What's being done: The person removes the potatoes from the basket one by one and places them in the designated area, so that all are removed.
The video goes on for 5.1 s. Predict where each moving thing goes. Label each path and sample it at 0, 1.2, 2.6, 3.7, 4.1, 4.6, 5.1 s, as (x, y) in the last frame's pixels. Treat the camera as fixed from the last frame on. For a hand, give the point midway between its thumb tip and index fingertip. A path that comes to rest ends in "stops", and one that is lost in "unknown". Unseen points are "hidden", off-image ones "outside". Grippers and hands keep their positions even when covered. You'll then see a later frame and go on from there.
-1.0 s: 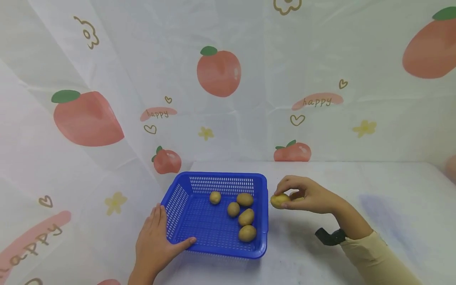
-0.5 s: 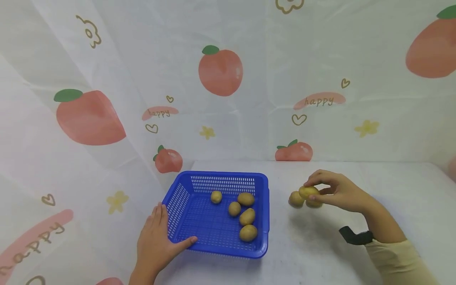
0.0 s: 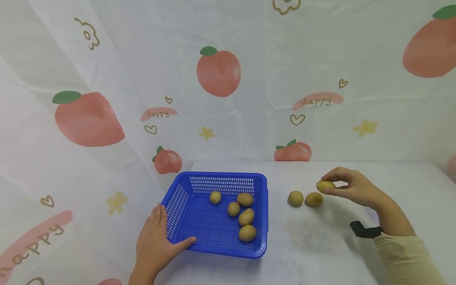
oval yellow potato: (326, 187) (332, 197) (332, 201) stops
right hand: (323, 187) (329, 197) (328, 198) (298, 174) (264, 166) (226, 162) (200, 177)

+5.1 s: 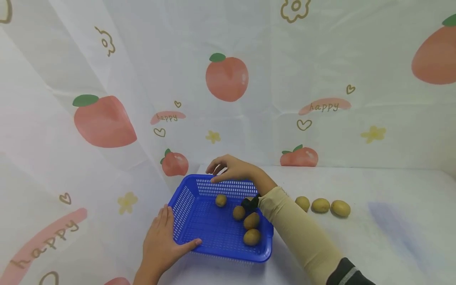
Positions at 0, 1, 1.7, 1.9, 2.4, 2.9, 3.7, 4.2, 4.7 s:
small pale yellow potato: (221, 200) (221, 200) (221, 200) (221, 200) (221, 200) (221, 206) (222, 208) (221, 209) (218, 209)
right hand: (206, 179) (205, 198) (206, 201) (207, 203) (209, 205) (214, 211) (217, 214) (217, 215) (213, 214)

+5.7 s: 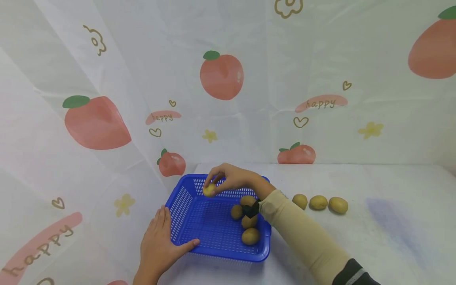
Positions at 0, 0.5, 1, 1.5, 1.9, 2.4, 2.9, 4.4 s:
small pale yellow potato: (209, 190) (215, 185) (235, 185) (264, 185) (293, 187) (323, 189) (339, 186) (357, 204)
right hand: (205, 193) (213, 188) (234, 189) (266, 189) (295, 193) (326, 195) (341, 190) (355, 205)

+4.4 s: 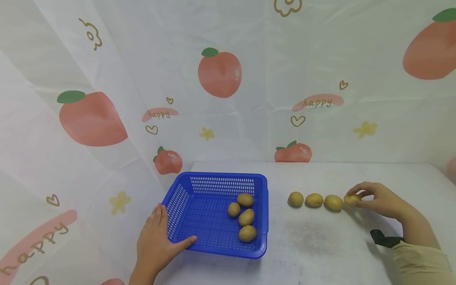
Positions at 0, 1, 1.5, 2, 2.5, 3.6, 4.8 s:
right hand: (351, 202) (352, 205) (352, 204) (351, 200) (336, 187) (243, 166) (215, 201)

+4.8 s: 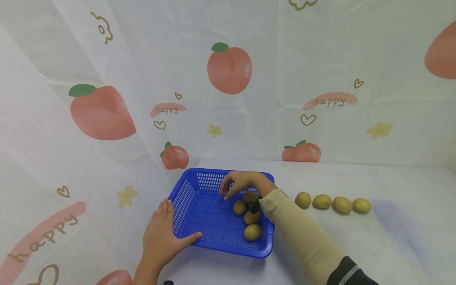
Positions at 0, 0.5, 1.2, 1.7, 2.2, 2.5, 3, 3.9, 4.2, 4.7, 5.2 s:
round brownish potato: (239, 207) (239, 207) (239, 207) (239, 208) (239, 207) (239, 208) (238, 208) (231, 205) (231, 201) (251, 184) (283, 186)
right hand: (221, 199) (227, 204) (232, 210) (235, 211) (236, 211) (235, 211) (235, 211) (227, 209) (228, 205) (250, 186) (285, 188)

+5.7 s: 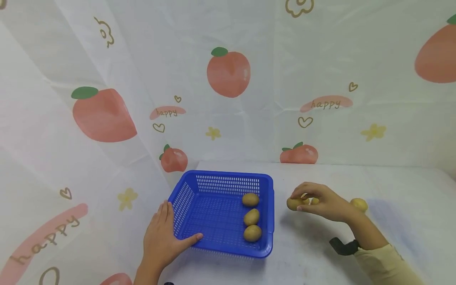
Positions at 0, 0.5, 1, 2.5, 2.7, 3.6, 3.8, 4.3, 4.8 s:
round brownish potato: (294, 203) (299, 213) (301, 219) (303, 222) (303, 222) (303, 222) (303, 222) (303, 222) hidden
right hand: (294, 205) (297, 217) (299, 221) (302, 218) (302, 213) (271, 180) (257, 175) (230, 189) (232, 205)

